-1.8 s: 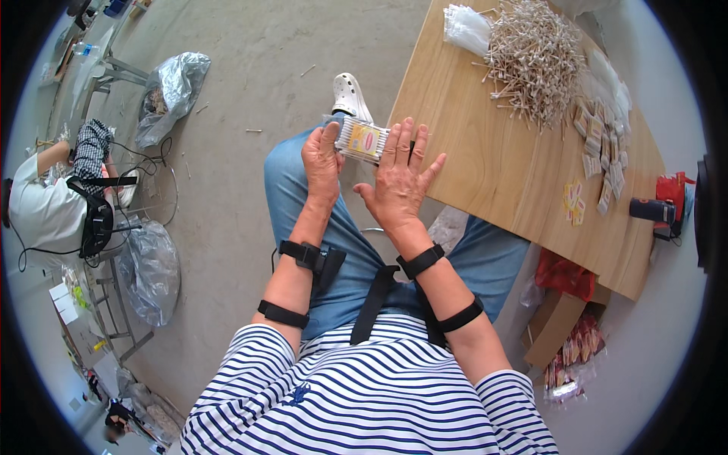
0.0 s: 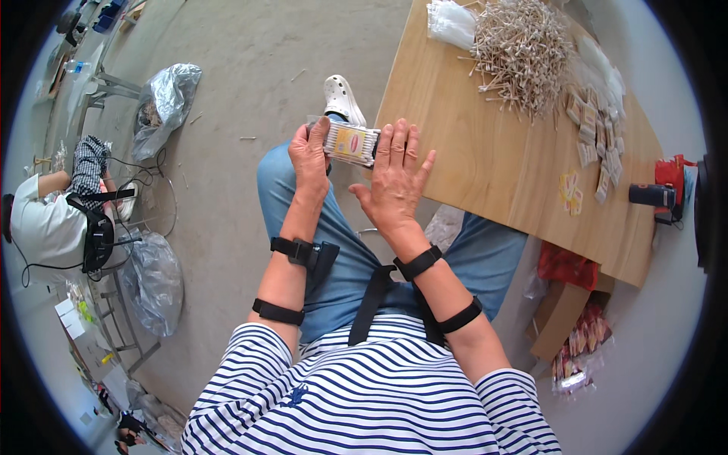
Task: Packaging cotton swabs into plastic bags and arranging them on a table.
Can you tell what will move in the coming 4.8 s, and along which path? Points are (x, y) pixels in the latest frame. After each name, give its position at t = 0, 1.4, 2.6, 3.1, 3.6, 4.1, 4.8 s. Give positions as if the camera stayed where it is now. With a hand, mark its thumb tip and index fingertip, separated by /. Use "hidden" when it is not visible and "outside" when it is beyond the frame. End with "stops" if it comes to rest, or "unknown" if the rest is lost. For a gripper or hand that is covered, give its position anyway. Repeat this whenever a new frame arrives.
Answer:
small bunch of cotton swabs: hidden hidden (463, 159) (464, 163) (461, 161) (447, 162) (455, 163)
wooden cotton swab: hidden hidden hidden (474, 146) (472, 146) (458, 145) hidden
left hand: (325, 116)/(328, 127) (294, 114)/(288, 115) (434, 175)/(453, 156) (445, 204)/(460, 174) (449, 213)/(466, 172) (451, 223)/(462, 166) (450, 224)/(463, 164)
right hand: (355, 189)/(392, 128) (448, 111)/(480, 92) (478, 164)/(482, 163) (489, 155)/(491, 155) (478, 167)/(479, 167) (476, 151)/(477, 146) (500, 156)/(504, 156)

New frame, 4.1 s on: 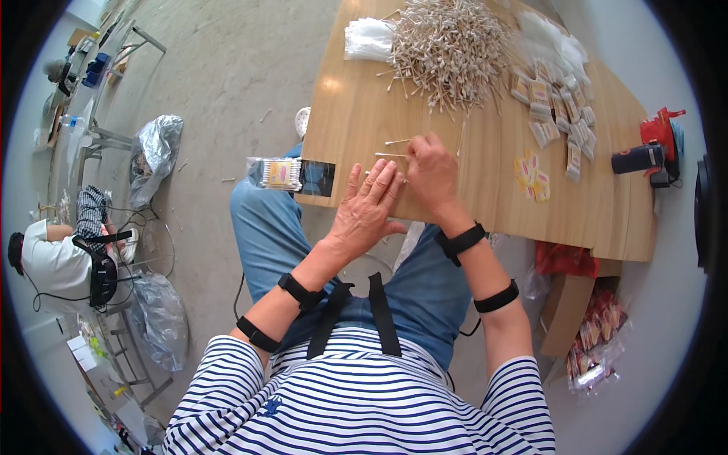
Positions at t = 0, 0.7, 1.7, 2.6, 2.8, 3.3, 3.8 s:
right hand: (415, 157)/(413, 151) (444, 156)/(449, 155) (436, 151)/(437, 148) (454, 138)/(457, 139) (457, 138)/(460, 139) (430, 150)/(431, 150) (409, 160)/(412, 161)

